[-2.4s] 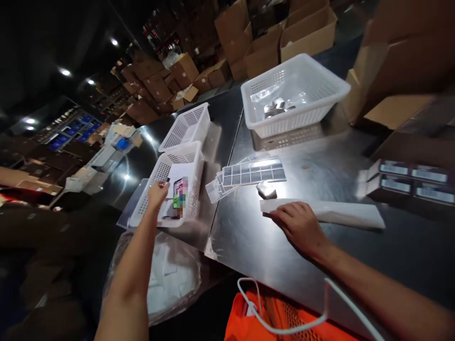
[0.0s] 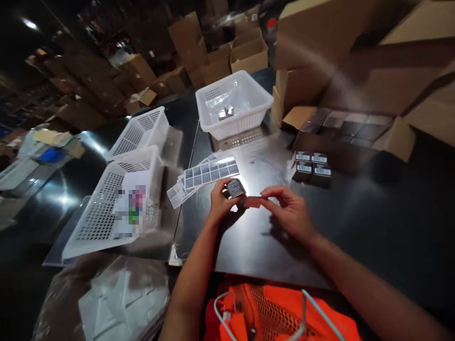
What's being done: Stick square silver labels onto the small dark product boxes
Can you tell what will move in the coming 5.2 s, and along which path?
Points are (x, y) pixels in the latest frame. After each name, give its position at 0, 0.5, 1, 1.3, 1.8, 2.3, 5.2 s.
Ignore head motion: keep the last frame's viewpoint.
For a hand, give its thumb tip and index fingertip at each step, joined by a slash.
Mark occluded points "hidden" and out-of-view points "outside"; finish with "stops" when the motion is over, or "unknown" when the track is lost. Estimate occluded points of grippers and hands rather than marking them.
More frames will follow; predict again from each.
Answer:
small dark product box: (236, 190) (257, 208) (258, 208) (257, 209) (258, 209) (258, 208) hidden
square silver label: (252, 202) (260, 207) (260, 207) (259, 207) (259, 208) (260, 207) hidden
left hand: (240, 196)/(234, 181) (258, 223)/(252, 199) stops
right hand: (258, 199)/(262, 200) (262, 202)/(271, 187) stops

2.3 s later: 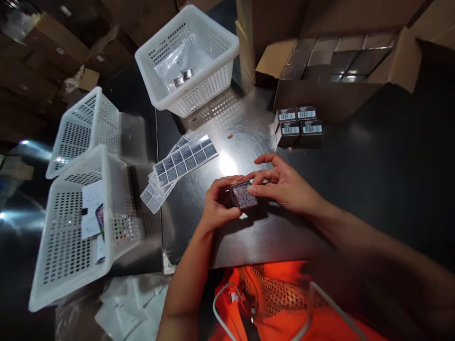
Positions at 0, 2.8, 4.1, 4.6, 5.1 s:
sheet of square silver labels: (186, 160) (186, 160) (186, 160) (185, 158) (181, 147)

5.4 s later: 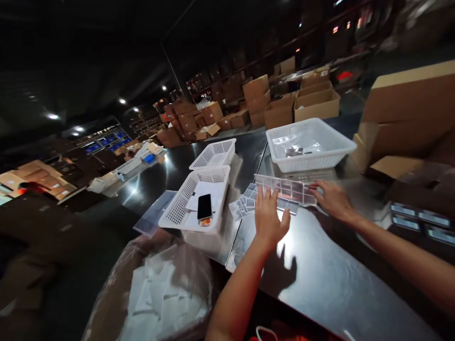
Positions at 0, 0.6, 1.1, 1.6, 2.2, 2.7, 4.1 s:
sheet of square silver labels: (286, 190) (289, 193) (311, 208) (299, 237) (307, 240) stops
small dark product box: (406, 230) (406, 230) hidden hidden (403, 231) (336, 238) (324, 249)
square silver label: hidden hidden (322, 207) (367, 224) hidden hidden (326, 246)
left hand: (285, 210)/(276, 191) (290, 223)/(289, 214) (311, 199)/(311, 190) (313, 214)/(301, 216) (296, 221)/(295, 220) (322, 242)/(306, 205) (321, 256)/(327, 237)
right hand: (309, 189)/(307, 190) (310, 188)/(310, 189) (323, 213)/(317, 209) (384, 248)/(370, 227) (406, 236)/(386, 206) (342, 243)/(333, 248) (328, 243)/(339, 229)

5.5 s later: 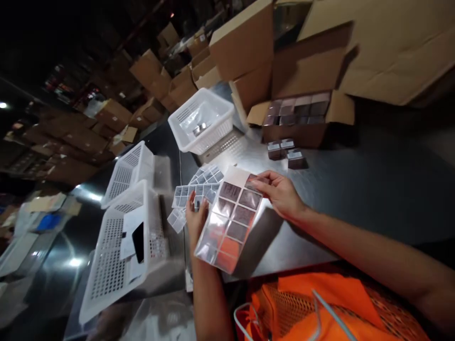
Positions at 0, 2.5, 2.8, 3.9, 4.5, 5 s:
sheet of square silver labels: (229, 220) (224, 243) (224, 244) (233, 225) (238, 232) (240, 243)
small dark product box: (200, 203) (216, 195) stops
square silver label: hidden hidden hidden hidden (246, 213) (257, 196)
left hand: (206, 195)/(198, 190) (236, 192)/(237, 207) (233, 192)/(235, 206) (222, 180)/(225, 200) (242, 193)/(233, 204) (243, 200)/(238, 208)

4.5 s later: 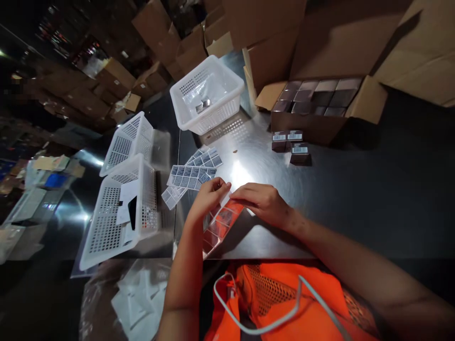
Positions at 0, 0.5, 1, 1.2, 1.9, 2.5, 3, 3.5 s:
sheet of square silver labels: (219, 223) (222, 231) (238, 215) stops
small dark product box: (210, 180) (210, 180) (206, 181) (213, 175) (242, 191) (243, 191) (243, 191) (246, 186)
square silver label: (234, 203) (245, 190) (245, 174) (246, 178) (245, 191) (245, 192) (245, 191) (250, 186)
left hand: (234, 183)/(224, 192) (235, 188)/(229, 196) (216, 179)/(205, 168) (218, 184)/(209, 172) (239, 201)/(235, 180) (239, 201)/(237, 181) (241, 201)/(238, 181) (250, 199)/(246, 176)
right hand: (236, 201)/(229, 201) (246, 186)/(252, 186) (249, 171)/(254, 169) (248, 172)/(253, 167) (246, 183)/(257, 163) (247, 185)/(257, 164) (246, 185)/(258, 163) (246, 182)/(260, 161)

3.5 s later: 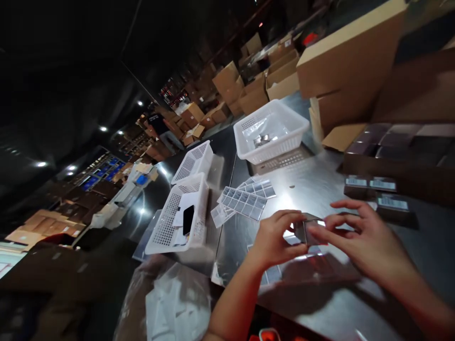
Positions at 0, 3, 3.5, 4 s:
small dark product box: (307, 230) (268, 216) (268, 215) (281, 214)
square silver label: (314, 232) (303, 228) (303, 228) (308, 228)
left hand: (312, 247)/(309, 219) (306, 235)/(294, 229) (307, 235)/(294, 229) (309, 231)/(301, 229)

